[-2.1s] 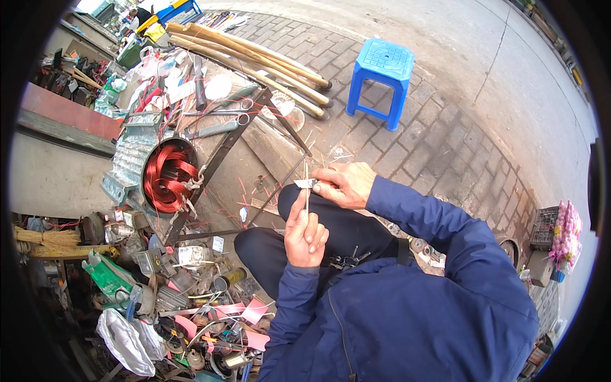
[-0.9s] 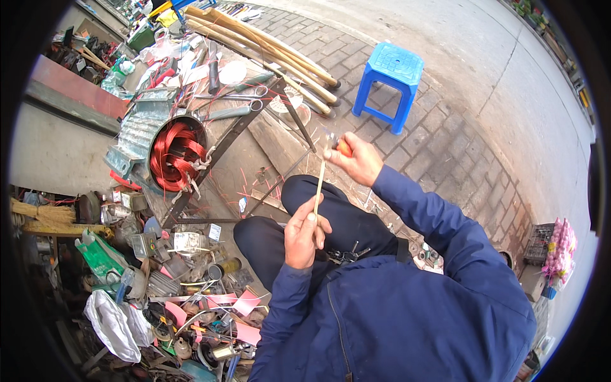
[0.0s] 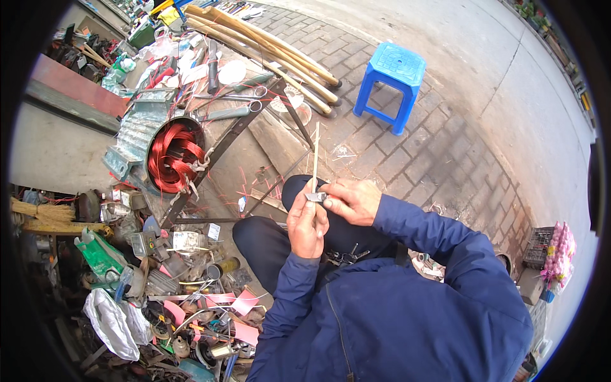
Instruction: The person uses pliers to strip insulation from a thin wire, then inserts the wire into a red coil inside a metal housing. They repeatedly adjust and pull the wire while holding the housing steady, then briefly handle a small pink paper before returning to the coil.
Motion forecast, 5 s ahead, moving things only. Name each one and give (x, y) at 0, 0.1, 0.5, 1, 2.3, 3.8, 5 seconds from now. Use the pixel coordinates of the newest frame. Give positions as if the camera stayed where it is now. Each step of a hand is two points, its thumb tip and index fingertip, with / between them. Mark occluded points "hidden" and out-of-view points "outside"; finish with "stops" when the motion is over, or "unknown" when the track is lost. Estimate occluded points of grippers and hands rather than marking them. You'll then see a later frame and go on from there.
thin bamboo stick: (316, 167) (315, 169) (326, 181) (322, 185) (314, 164) (310, 174) (270, 223)
orange utility knife: (323, 198) (320, 196) (361, 131) (342, 158) (318, 188) (316, 197) (266, 46)
left hand: (309, 201)/(313, 182) (309, 203)/(313, 184) (315, 218)/(319, 198) (311, 211)/(320, 194) (304, 200)/(310, 186) (305, 200)/(310, 183) (283, 245)/(289, 240)
right hand: (330, 199)/(326, 186) (327, 203)/(322, 190) (350, 137)/(352, 134) (322, 161)/(328, 163) (326, 193)/(324, 183) (322, 201)/(319, 190) (270, 51)/(282, 49)

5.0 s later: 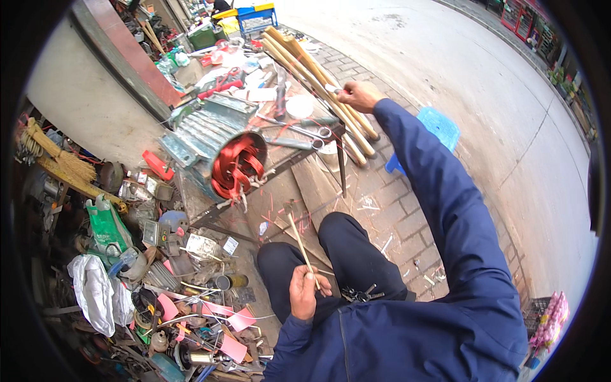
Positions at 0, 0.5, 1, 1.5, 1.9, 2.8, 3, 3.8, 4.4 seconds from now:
thin bamboo stick: (303, 250) (287, 244) (282, 207) (259, 184) (253, 186) (254, 184) (253, 183) (242, 176) (244, 176)
orange utility knife: (338, 93) (296, 107) stops
left hand: (309, 273)/(316, 270) (305, 262)/(309, 259) (309, 239)/(307, 229) (258, 211)/(249, 192) (251, 201)/(235, 171) (252, 199)/(236, 175) (251, 198)/(233, 176) (257, 205)/(250, 180) (182, 113)/(183, 105)
right hand: (338, 96)/(347, 97) (296, 92)/(297, 89) (306, 223)/(304, 218) (275, 197)/(273, 204) (265, 195)/(261, 203) (266, 193)/(265, 202) (262, 191)/(260, 199) (259, 192)/(254, 199) (251, 185)/(248, 192)

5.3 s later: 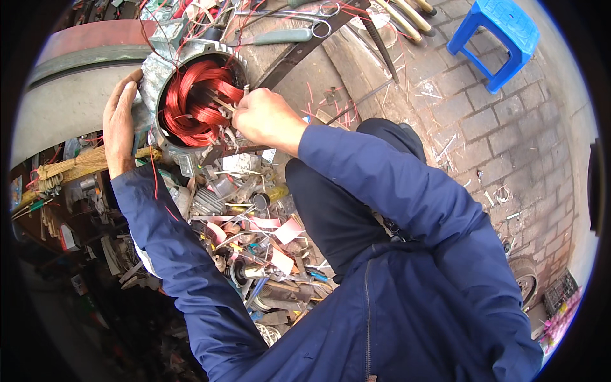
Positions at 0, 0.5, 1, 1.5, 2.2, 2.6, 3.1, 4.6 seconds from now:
left hand: (131, 84)/(141, 72) (128, 86)/(140, 73) (127, 86)/(138, 73) (126, 86)/(138, 73) (136, 89)/(145, 74) (131, 120)/(141, 83) (132, 122)/(142, 85) (132, 113)/(146, 78)
right hand: (238, 114)/(241, 120) (243, 119)/(245, 122) (241, 117)/(241, 120) (238, 115)/(238, 117) (237, 106)/(242, 108) (234, 113)/(239, 117) (233, 109)/(239, 110) (235, 109)/(242, 118)

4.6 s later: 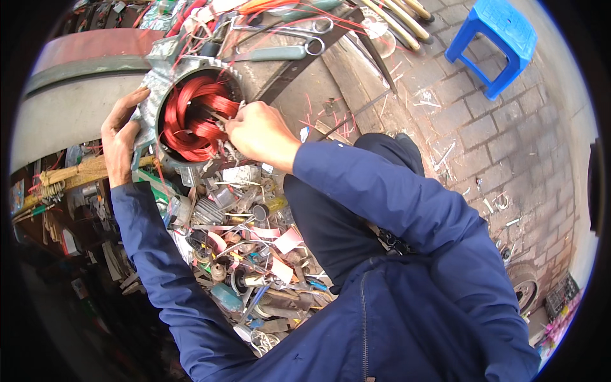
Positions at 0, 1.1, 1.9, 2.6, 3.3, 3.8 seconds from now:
thin bamboo stick: (221, 118) hidden hidden (222, 117) (228, 129) (221, 117)
metal motor housing with red coil: (189, 107) (172, 103) (175, 103) (184, 103) stops
left hand: (134, 128)/(146, 94) (149, 107)/(156, 84) (147, 109)/(153, 88) (140, 121)/(150, 95) stops
right hand: (233, 126)/(240, 134) (218, 91)/(218, 91) (215, 102)/(217, 100) (255, 128)/(234, 113) (242, 149)/(229, 128) (248, 122)/(235, 110)

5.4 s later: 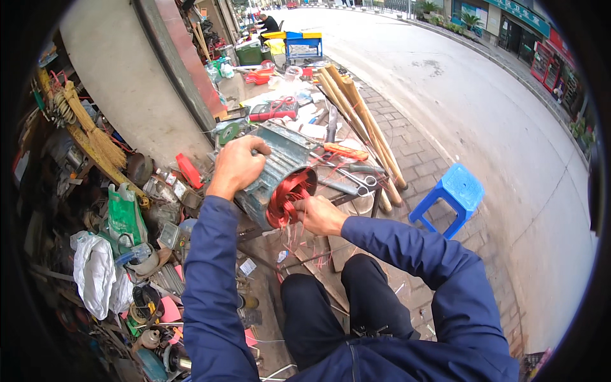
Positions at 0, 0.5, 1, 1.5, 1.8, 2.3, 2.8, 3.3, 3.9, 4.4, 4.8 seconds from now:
thin bamboo stick: hidden hidden hidden (290, 205) (287, 208) (285, 213) (274, 238) (323, 280) hidden hidden hidden
left hand: (258, 157)/(265, 151) (250, 157)/(260, 150) (240, 162)/(255, 155) (240, 162)/(255, 154) (239, 161)/(254, 154) (238, 161)/(253, 153) (237, 161)/(254, 153) (241, 157)/(255, 149) (240, 149)/(255, 145) (241, 149)/(256, 146) (211, 157)/(208, 141)
right hand: (301, 214)/(293, 211) (295, 211)/(286, 208) (302, 208)/(304, 203) (302, 228)/(302, 219) (294, 229)/(295, 222) (296, 223)/(289, 230) (275, 248)/(283, 249) (329, 283)/(339, 286) (329, 176)/(325, 163) (319, 163)/(314, 147) (336, 172)/(331, 162)

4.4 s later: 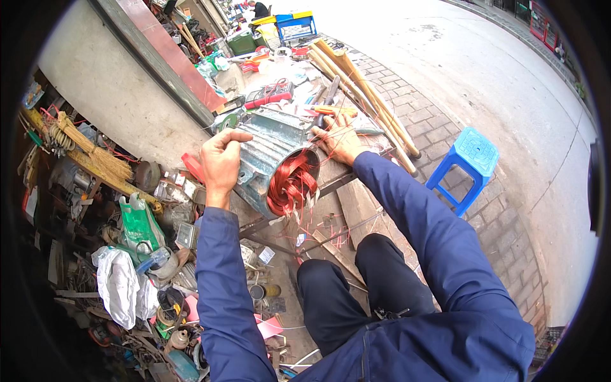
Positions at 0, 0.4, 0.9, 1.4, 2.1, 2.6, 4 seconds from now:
metal motor housing with red coil: (273, 160) (268, 162) (272, 158) (277, 158) (294, 159) (267, 181) (275, 171)
left hand: (234, 141)/(249, 135) (207, 154)/(201, 138) (225, 165)/(229, 156) (223, 163)/(236, 158) (232, 155)/(241, 163) (221, 147)/(232, 144) (199, 168)/(202, 162)
right hand: (322, 142)/(314, 126) (339, 149)/(333, 139) (326, 121)/(317, 118) (317, 133)/(312, 121) (340, 127)/(332, 132) (307, 180)/(315, 191) (343, 245)/(342, 250)

